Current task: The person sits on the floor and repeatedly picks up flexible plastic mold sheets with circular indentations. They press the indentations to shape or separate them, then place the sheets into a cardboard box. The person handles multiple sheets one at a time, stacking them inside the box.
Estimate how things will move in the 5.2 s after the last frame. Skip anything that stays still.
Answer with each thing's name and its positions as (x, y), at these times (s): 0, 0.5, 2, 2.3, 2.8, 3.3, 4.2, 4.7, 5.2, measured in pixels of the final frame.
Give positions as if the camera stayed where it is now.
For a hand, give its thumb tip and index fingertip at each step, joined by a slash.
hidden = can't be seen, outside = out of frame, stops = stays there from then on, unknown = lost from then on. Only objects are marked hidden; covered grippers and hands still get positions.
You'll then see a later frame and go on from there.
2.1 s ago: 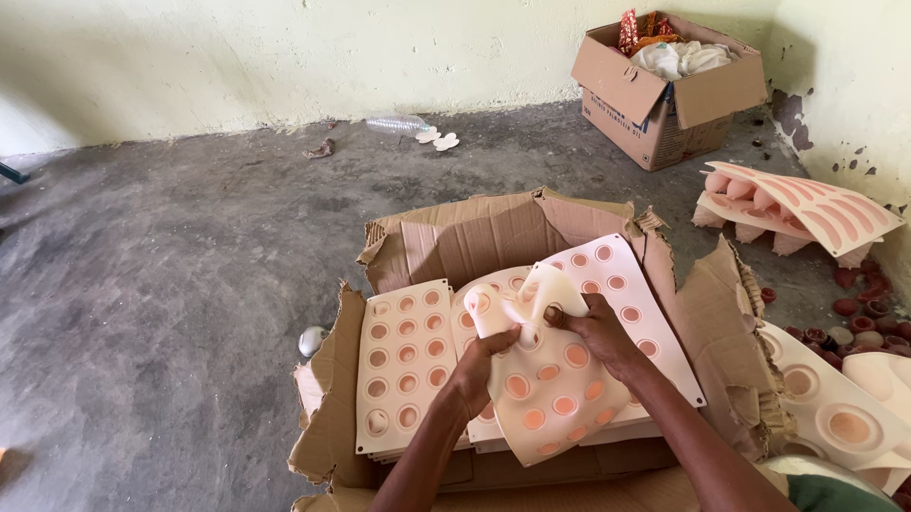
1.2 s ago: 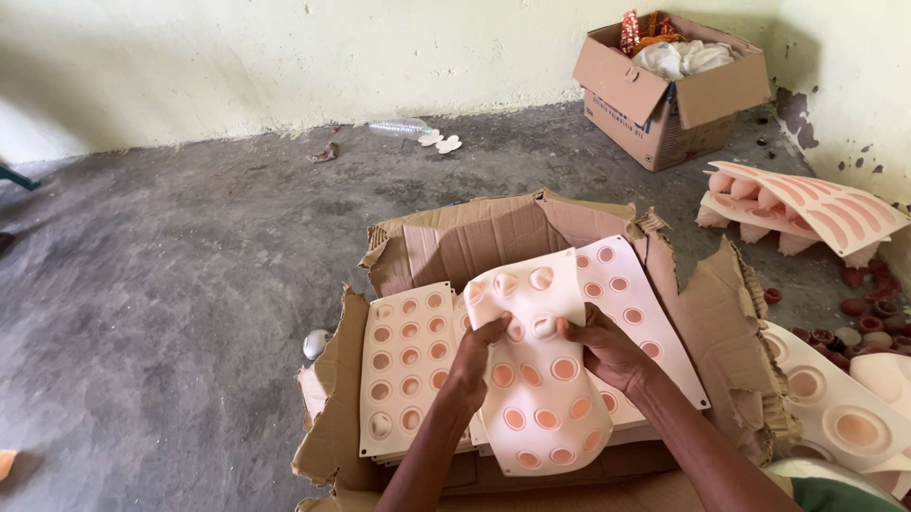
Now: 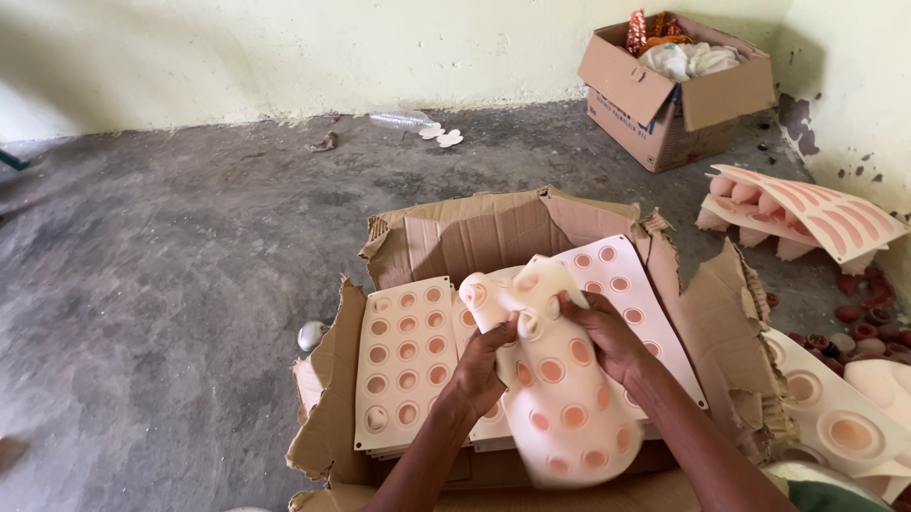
pale pink flexible mold sheet with round cavities: (552, 367) (544, 360) (562, 340) (564, 344) (552, 342) (542, 335) (543, 343) (549, 350) (543, 351)
left hand: (514, 319)/(525, 312) (509, 316)/(510, 313) (538, 340)/(539, 336) (522, 320)/(534, 336) (507, 315)/(520, 322) (522, 324)/(526, 316) (504, 319)/(504, 322) (501, 318)/(519, 317) (524, 321)/(526, 318)
right hand: (563, 299)/(550, 303) (565, 298)/(560, 300) (603, 272)/(591, 278) (605, 273)/(592, 278) (593, 278)/(624, 259) (533, 327)/(547, 317) (536, 325)/(547, 320) (534, 320)/(540, 326) (578, 289)/(577, 282)

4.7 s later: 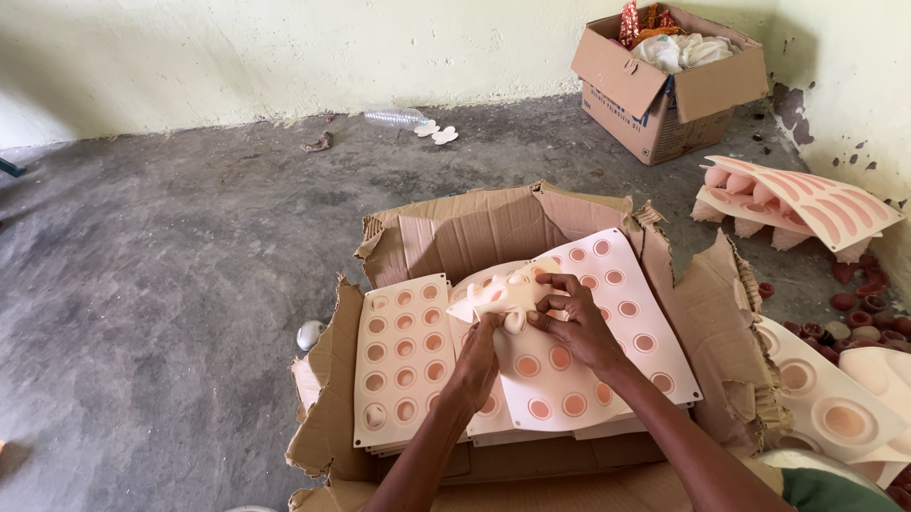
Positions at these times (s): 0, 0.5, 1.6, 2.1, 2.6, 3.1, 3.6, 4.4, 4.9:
pale pink flexible mold sheet with round cavities: (544, 344) (538, 345) (529, 339) (528, 342) (538, 343) (551, 349) (547, 348) (522, 347) (524, 330)
left hand: (496, 314)/(514, 312) (519, 316)/(521, 313) (518, 323)/(512, 315) (515, 329)/(517, 335) (515, 322)/(519, 321) (505, 328)/(520, 325) (507, 324)/(513, 315) (488, 317)/(484, 320) (493, 314)/(500, 312)
right hand: (529, 315)/(534, 321) (572, 283)/(572, 276) (546, 309)/(546, 284) (537, 312)/(544, 286) (544, 300)/(547, 282) (539, 304)/(539, 288) (542, 301)/(541, 288) (546, 308)/(547, 312) (555, 309)/(545, 314)

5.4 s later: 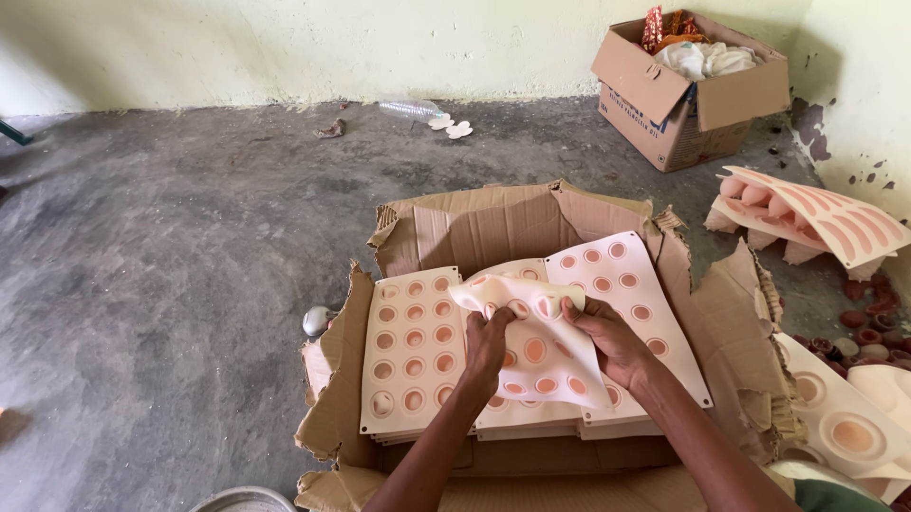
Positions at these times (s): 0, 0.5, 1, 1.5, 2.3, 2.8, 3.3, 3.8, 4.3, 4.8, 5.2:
pale pink flexible mold sheet with round cavities: (537, 336) (537, 335) (539, 334) (572, 316) (570, 328) (556, 325) (550, 329) (548, 322) (546, 317) (545, 318) (535, 335)
left hand: (509, 311)/(501, 321) (508, 314)/(513, 323) (516, 315)/(518, 323) (534, 318)/(537, 326) (532, 329)/(529, 323) (516, 321)/(532, 321) (523, 325)/(523, 322) (528, 326)/(533, 320) (520, 316)/(529, 313) (511, 301)/(526, 315) (502, 306)/(519, 314)
right hand: (566, 302)/(554, 312) (556, 312)/(550, 303) (568, 319)/(565, 270) (621, 271)/(621, 249) (611, 279)/(612, 255) (598, 280)/(617, 264) (545, 318)/(552, 296) (544, 319)/(547, 300) (538, 327)/(543, 305) (537, 326)/(540, 302) (536, 327)/(538, 313)

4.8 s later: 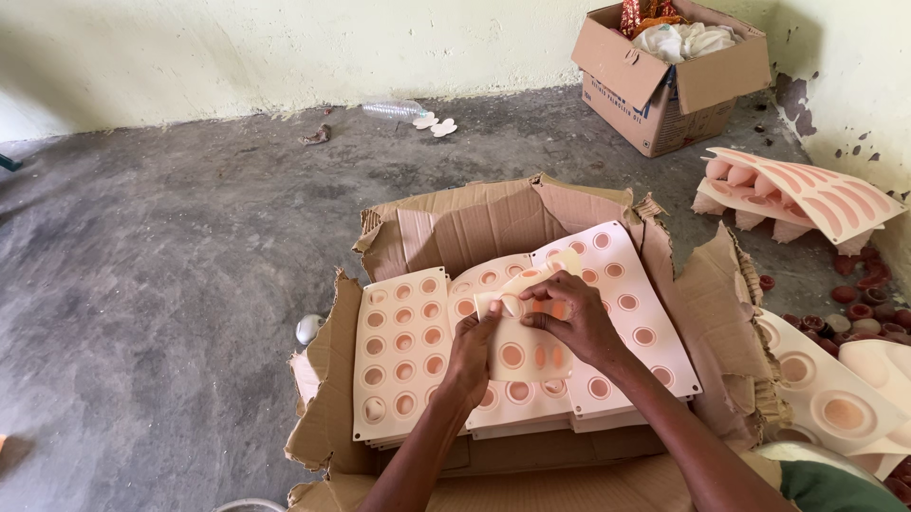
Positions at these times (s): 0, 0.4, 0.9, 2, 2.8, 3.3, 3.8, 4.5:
pale pink flexible mold sheet with round cavities: (530, 316) (521, 333) (525, 316) (522, 320) (517, 318) (519, 318) (524, 322) (527, 319)
left hand: (495, 301)/(511, 313) (487, 305)/(505, 313) (515, 318)/(522, 315) (515, 325)/(510, 314) (497, 314)/(505, 308) (500, 310)/(485, 298) (510, 322)/(512, 314) (514, 323)/(516, 319)
right hand: (521, 324)/(524, 299) (521, 325)/(522, 311) (530, 310)/(532, 302) (528, 319)/(533, 303) (522, 333)/(521, 303) (555, 283)/(550, 308) (536, 318)/(546, 282) (544, 320)/(541, 280)

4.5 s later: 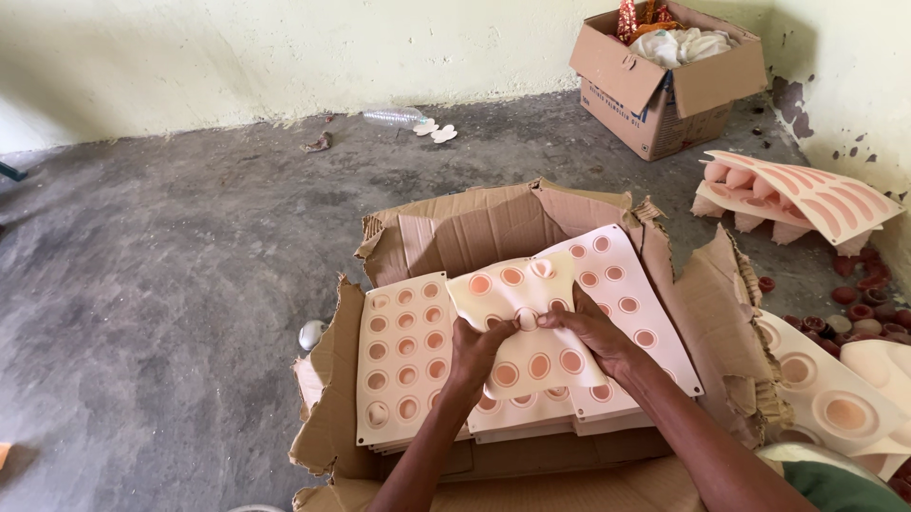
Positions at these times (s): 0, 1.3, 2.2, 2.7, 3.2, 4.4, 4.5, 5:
left hand: (514, 326)/(515, 322) (498, 318)/(492, 308) (490, 312)/(430, 295) (531, 327)/(518, 312) (535, 329)/(513, 310) (525, 323)/(513, 311) (531, 327)/(517, 312) (535, 333)/(518, 308)
right hand: (543, 323)/(540, 283) (542, 305)/(537, 314) (555, 300)/(542, 302) (539, 331)/(534, 318) (561, 289)/(541, 301) (557, 294)/(536, 312) (552, 306)/(537, 319) (540, 310)/(526, 316)

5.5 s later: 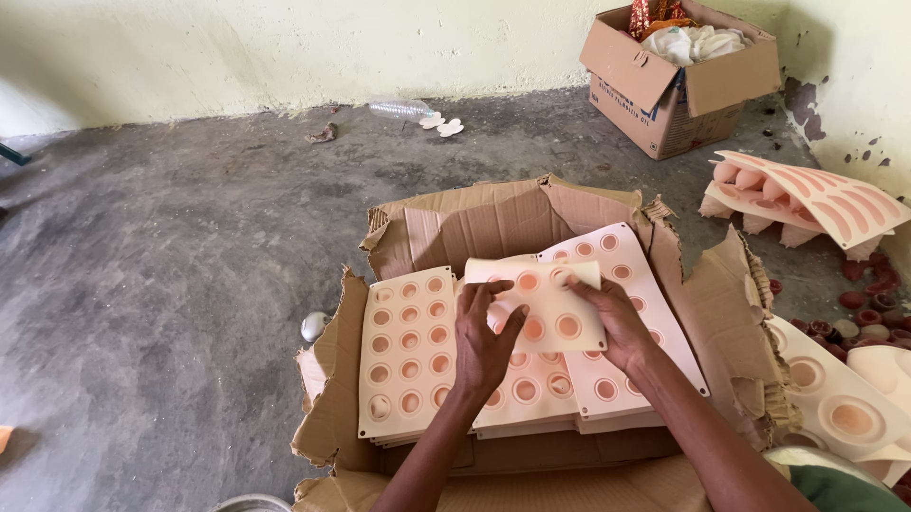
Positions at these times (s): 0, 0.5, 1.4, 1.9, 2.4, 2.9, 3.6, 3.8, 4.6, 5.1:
pale pink flexible mold sheet with round cavities: (534, 300) (550, 287) (559, 295) (559, 295) (550, 291) (541, 276) (532, 292) (528, 297) (532, 292) (524, 293)
left hand: (525, 311)/(508, 286) (502, 304)/(500, 309) (519, 315)/(536, 317) (529, 325)/(533, 322) (517, 317)/(519, 315) (508, 304)/(531, 321) (516, 311)/(525, 319) (507, 314)/(524, 314) (514, 310)/(525, 323) (498, 299)/(524, 312)
right hand: (572, 282)/(559, 286) (594, 264)/(585, 266) (585, 271)/(582, 275) (587, 270)/(583, 271) (584, 275)/(580, 275) (564, 284)/(564, 272) (561, 287)/(560, 282) (559, 289)/(557, 284) (563, 286)/(563, 279) (555, 288)/(557, 278)

